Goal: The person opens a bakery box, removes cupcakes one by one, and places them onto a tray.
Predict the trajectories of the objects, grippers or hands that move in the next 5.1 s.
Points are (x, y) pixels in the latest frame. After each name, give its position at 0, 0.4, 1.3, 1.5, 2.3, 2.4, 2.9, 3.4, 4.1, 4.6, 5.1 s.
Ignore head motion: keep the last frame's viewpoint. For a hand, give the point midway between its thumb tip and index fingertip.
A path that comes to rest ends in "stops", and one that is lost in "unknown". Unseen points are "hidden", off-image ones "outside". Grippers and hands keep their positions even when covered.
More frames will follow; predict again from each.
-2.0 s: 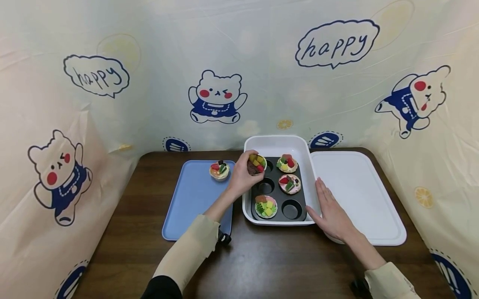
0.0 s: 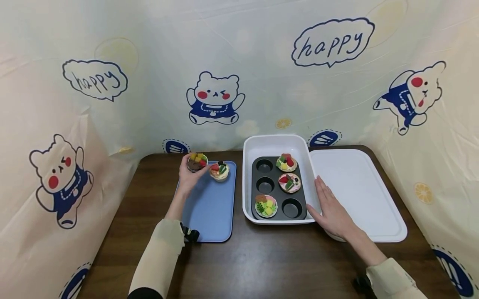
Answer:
left hand: (195, 159) (191, 162) (190, 165) (189, 165) (209, 158) (218, 162) (251, 187) (261, 202) (264, 208) (263, 208) (262, 200)

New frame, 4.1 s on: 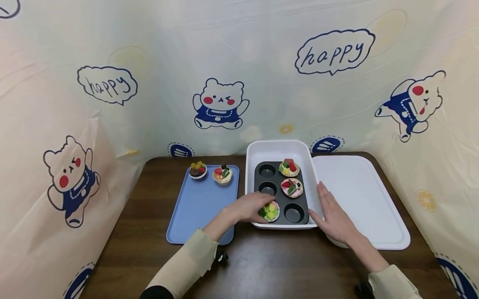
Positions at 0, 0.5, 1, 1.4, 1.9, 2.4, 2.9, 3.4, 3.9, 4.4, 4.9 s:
cupcake with yellow and green fruit and a biscuit: (269, 211) (268, 210) (267, 202) (262, 196) (248, 188) (230, 184) (219, 186) (217, 189) (217, 193) stops
left hand: (266, 211) (266, 212) (264, 204) (259, 197) (247, 187) (229, 183) (218, 183) (215, 187) (215, 191) stops

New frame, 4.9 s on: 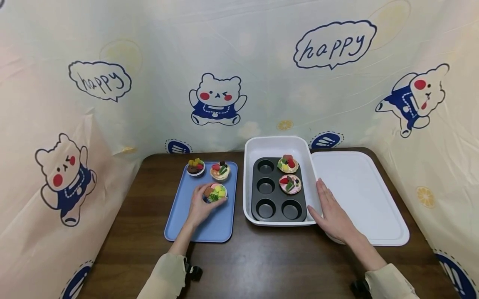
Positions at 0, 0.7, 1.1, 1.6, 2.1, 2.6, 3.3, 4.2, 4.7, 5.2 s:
left hand: (212, 191) (211, 183) (231, 178) (261, 175) (280, 166) (286, 164) (287, 163) (286, 164) (282, 169) (283, 166)

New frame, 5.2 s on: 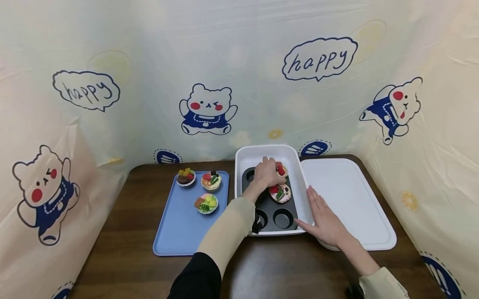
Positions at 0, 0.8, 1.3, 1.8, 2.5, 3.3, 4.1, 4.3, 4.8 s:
cream cupcake with strawberry, kiwi and yellow fruit: (279, 171) (274, 165) (268, 163) (254, 164) (219, 174) (178, 197) (179, 202) stops
left hand: (273, 174) (270, 167) (265, 163) (254, 165) (218, 173) (176, 192) (174, 200) (174, 200) (174, 194)

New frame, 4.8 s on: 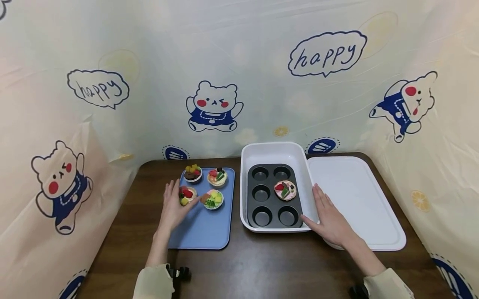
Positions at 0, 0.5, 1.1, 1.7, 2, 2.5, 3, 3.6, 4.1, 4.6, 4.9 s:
pink cupcake with strawberry and green leaf: (285, 190) (285, 190) (285, 190) (285, 190) (285, 190) (285, 189) (282, 184) (281, 183) (278, 178) (255, 178) (236, 190)
left hand: (181, 189) (221, 188) (260, 189) (275, 188) (279, 190) (281, 190) (278, 184) (277, 183) (274, 179) (252, 178) (232, 189)

